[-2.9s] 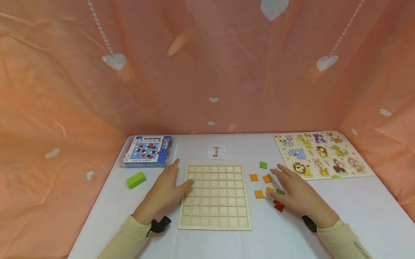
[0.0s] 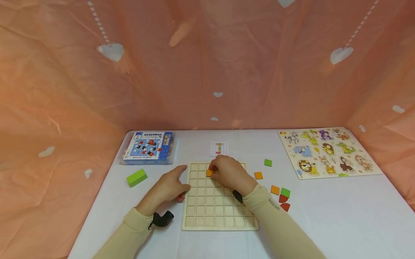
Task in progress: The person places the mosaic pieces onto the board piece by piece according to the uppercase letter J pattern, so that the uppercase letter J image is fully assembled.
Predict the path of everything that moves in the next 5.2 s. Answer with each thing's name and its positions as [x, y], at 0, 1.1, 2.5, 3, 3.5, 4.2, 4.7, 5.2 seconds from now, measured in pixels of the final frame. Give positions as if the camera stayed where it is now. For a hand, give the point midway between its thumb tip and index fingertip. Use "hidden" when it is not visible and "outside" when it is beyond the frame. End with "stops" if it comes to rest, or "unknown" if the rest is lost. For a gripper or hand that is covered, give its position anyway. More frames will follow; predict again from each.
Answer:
orange square tile: [275, 190] [275, 190] [275, 188] [270, 182] [237, 171] [227, 172] stops
right hand: [207, 175] [210, 174] [272, 191] [267, 184] [236, 172] [225, 174] stops

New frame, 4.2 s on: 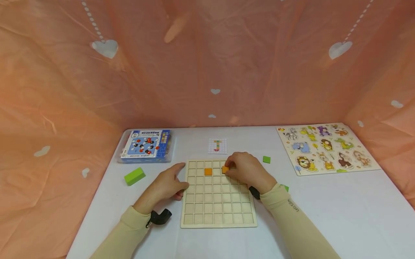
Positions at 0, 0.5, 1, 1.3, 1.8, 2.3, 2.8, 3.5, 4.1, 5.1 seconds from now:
green square tile: [287, 189] [287, 189] [287, 189] [287, 189] [287, 189] [287, 189] [287, 189] [287, 189] [284, 188] [278, 183]
right hand: [223, 171] [223, 171] [223, 172] [223, 172] [222, 172] [223, 172] [232, 169] [282, 185] [285, 190] [277, 184]

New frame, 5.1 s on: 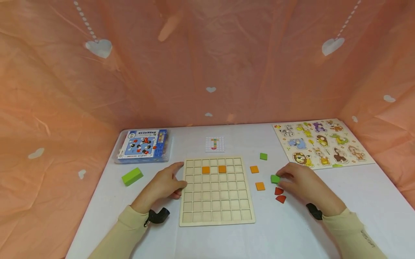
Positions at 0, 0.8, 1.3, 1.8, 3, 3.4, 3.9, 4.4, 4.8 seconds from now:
green square tile: [275, 179] [222, 168] [214, 169] stops
right hand: [274, 180] [223, 168] [214, 171] [214, 170] [245, 167] [253, 168] stops

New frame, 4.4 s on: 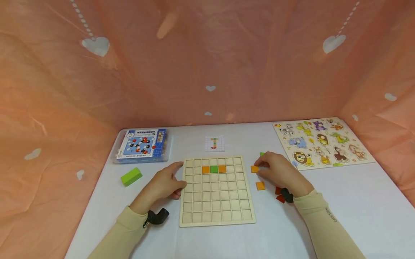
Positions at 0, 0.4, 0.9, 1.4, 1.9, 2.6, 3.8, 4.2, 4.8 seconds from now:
orange square tile: [255, 169] [254, 169] [234, 168] [215, 176] stops
right hand: [254, 170] [254, 169] [235, 169] [215, 177] [215, 178] [217, 176] [263, 156] [262, 158] [261, 159]

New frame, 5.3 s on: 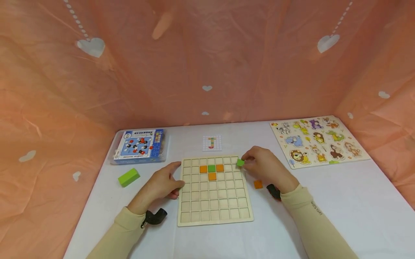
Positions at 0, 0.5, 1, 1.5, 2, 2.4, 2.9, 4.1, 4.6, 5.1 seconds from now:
green square tile: [241, 163] [216, 180] [212, 184] stops
orange square tile: [258, 184] [258, 184] [258, 184] [258, 184] [258, 184] [258, 184] hidden [258, 184] [257, 183] [236, 181]
right hand: [241, 164] [218, 181] [213, 186] [213, 187] [213, 186] [213, 186] [216, 183] [257, 186] [256, 185] [235, 182]

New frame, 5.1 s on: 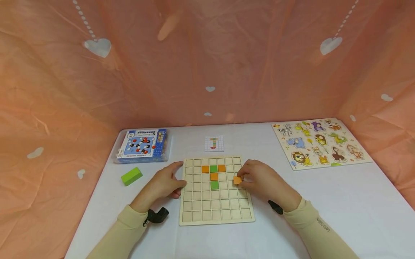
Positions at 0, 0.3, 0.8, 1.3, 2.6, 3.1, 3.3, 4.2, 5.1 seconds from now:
orange square tile: [237, 181] [221, 188] [216, 193] stops
right hand: [237, 182] [222, 190] [215, 195] [215, 196] [215, 195] [215, 194] [216, 195] [275, 190] [270, 191]

